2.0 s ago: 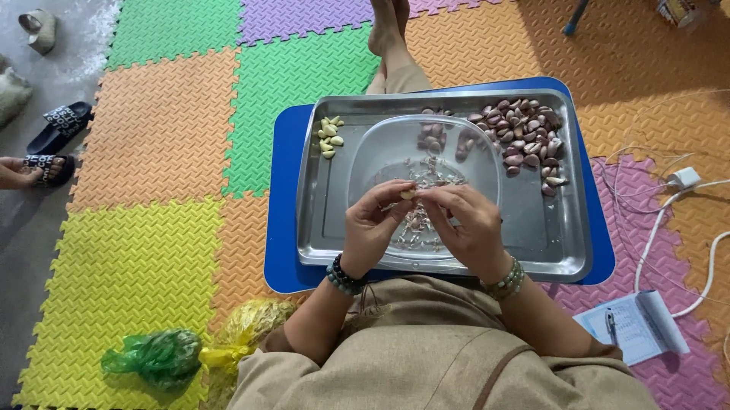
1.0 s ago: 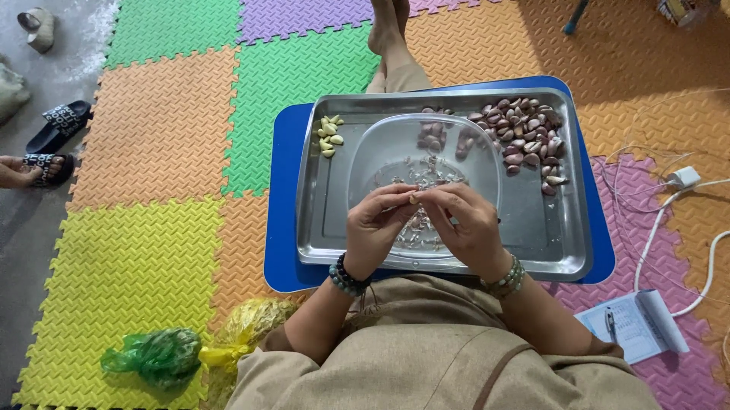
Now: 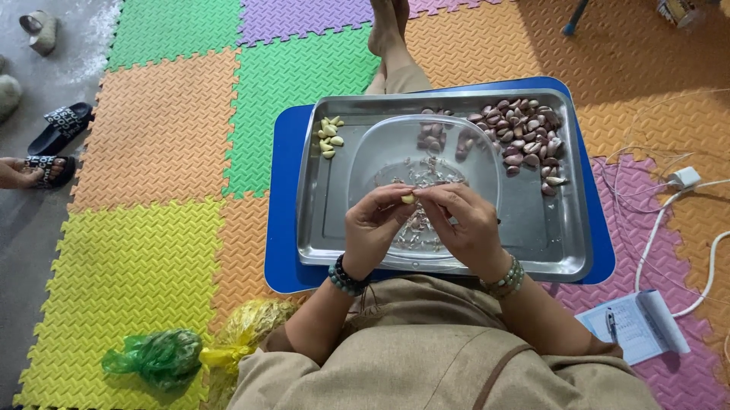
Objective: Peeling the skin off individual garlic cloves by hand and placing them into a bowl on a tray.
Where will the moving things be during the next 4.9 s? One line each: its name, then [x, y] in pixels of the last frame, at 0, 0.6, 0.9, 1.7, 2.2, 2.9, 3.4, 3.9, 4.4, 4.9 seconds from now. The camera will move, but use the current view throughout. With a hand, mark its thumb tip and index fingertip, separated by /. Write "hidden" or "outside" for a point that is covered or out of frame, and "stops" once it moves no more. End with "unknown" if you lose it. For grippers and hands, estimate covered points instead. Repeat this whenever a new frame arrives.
left hand: [415, 207]/[411, 192] [419, 208]/[409, 196] [422, 211]/[412, 198] [412, 203]/[405, 193] [394, 193]/[391, 183] [411, 203]/[412, 189] [408, 201]/[409, 187] [420, 208]/[415, 193] [418, 205]/[411, 190] [419, 204]/[410, 189]
right hand: [421, 201]/[416, 191] [422, 199]/[414, 191] [423, 197]/[415, 189] [421, 199]/[415, 189] [425, 192]/[417, 184] [425, 198]/[418, 188] [422, 201]/[417, 189] [438, 186]/[431, 180] [419, 200]/[415, 189] [419, 200]/[414, 188]

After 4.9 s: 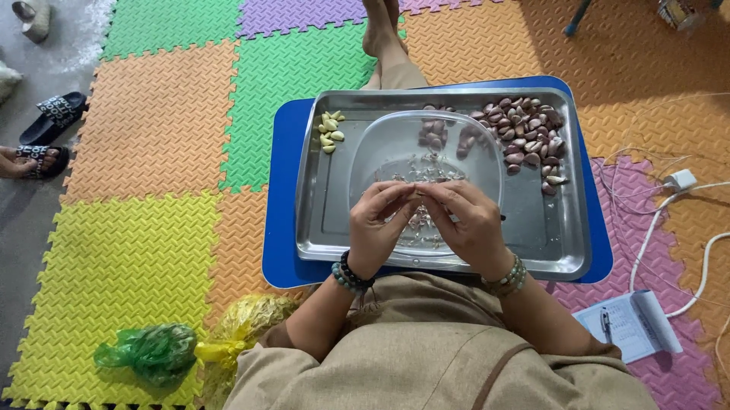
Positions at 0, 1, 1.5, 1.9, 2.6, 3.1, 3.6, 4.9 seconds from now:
left hand: [422, 201]/[414, 185] [423, 207]/[419, 192] [413, 200]/[418, 189] [404, 194]/[403, 184] [418, 203]/[412, 192] [420, 204]/[414, 195] [418, 201]/[411, 192] [401, 196]/[401, 186]
right hand: [423, 196]/[418, 184] [427, 196]/[421, 188] [440, 186]/[434, 172] [422, 197]/[418, 187] [426, 197]/[421, 188] [432, 191]/[426, 183] [425, 193]/[419, 187] [432, 192]/[427, 181]

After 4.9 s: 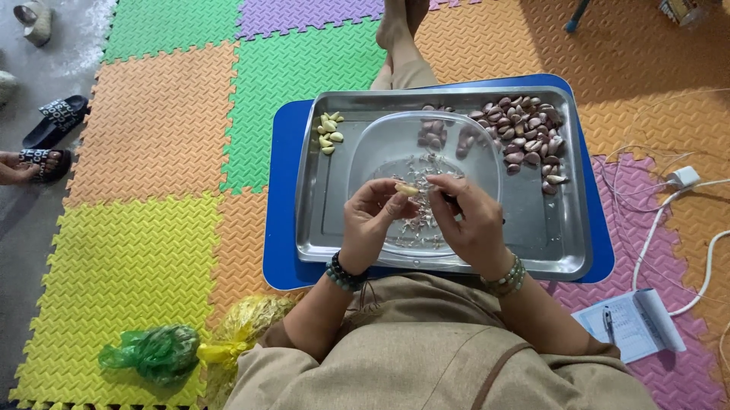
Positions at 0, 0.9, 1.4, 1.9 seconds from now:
left hand: [401, 195]/[400, 185] [403, 197]/[402, 189] [415, 198]/[410, 189] [417, 207]/[411, 193]

